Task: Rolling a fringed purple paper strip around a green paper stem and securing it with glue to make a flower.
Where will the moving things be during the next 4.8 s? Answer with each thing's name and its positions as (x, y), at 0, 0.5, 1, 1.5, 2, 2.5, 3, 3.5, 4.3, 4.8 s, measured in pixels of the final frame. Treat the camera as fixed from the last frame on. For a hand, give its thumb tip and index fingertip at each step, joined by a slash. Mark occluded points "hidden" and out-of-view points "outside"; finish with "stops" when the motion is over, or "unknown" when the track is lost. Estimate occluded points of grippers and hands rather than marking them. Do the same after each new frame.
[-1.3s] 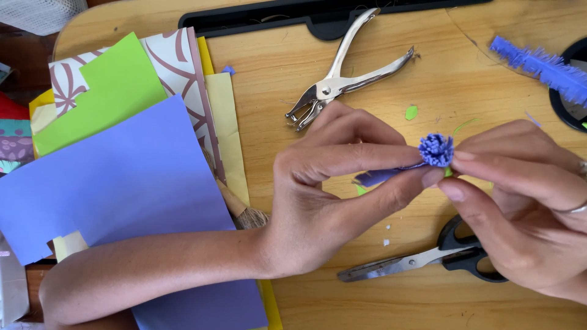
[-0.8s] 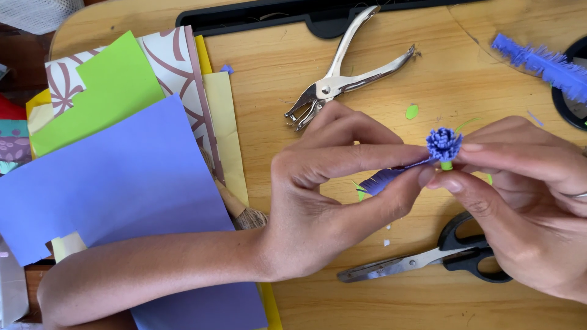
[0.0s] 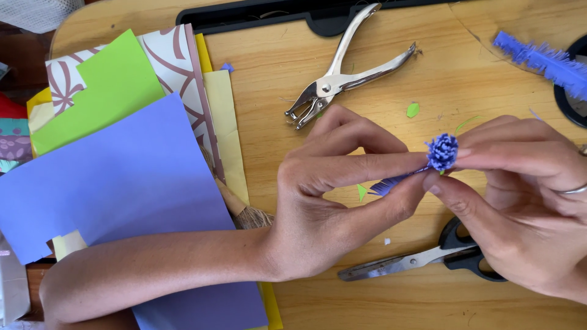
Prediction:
purple fringed paper flower with green stem: (442, 153) (435, 146) (449, 149) (442, 150) (433, 151) (427, 148) (431, 150) (434, 151) (450, 149) (445, 146)
left hand: (429, 177)/(433, 161) (427, 175)/(430, 159) (431, 178)/(431, 166) (425, 177)/(428, 159) (431, 188)/(420, 168) (418, 180)/(415, 162) (424, 181)/(419, 158) (427, 181)/(423, 161) (425, 177)/(428, 159) (429, 183)/(428, 163)
right hand: (432, 183)/(469, 159) (441, 182)/(461, 158) (450, 177)/(470, 162) (447, 175)/(467, 159) (438, 173)/(460, 167) (434, 172)/(450, 165) (441, 172)/(454, 166) (441, 177)/(453, 165) (458, 180)/(472, 163) (452, 173)/(472, 163)

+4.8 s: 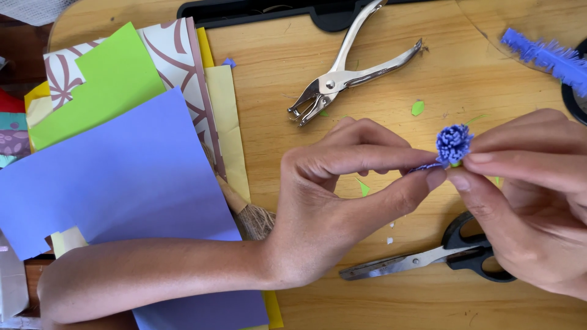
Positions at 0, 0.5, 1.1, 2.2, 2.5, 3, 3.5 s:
purple fringed paper flower with green stem: (453, 146) (449, 150) (454, 155) (451, 151) (457, 151) (449, 151) (443, 154)
left hand: (437, 183)/(437, 163) (439, 193)/(434, 162) (438, 192)/(432, 167) (431, 177)/(431, 162) (439, 187)/(440, 168) (438, 195)/(432, 168) (432, 185)/(428, 165)
right hand: (458, 173)/(480, 163) (448, 180)/(490, 183) (467, 200)/(475, 164) (449, 181)/(487, 164) (456, 177)/(480, 158) (444, 179)/(470, 165) (445, 185)/(463, 166)

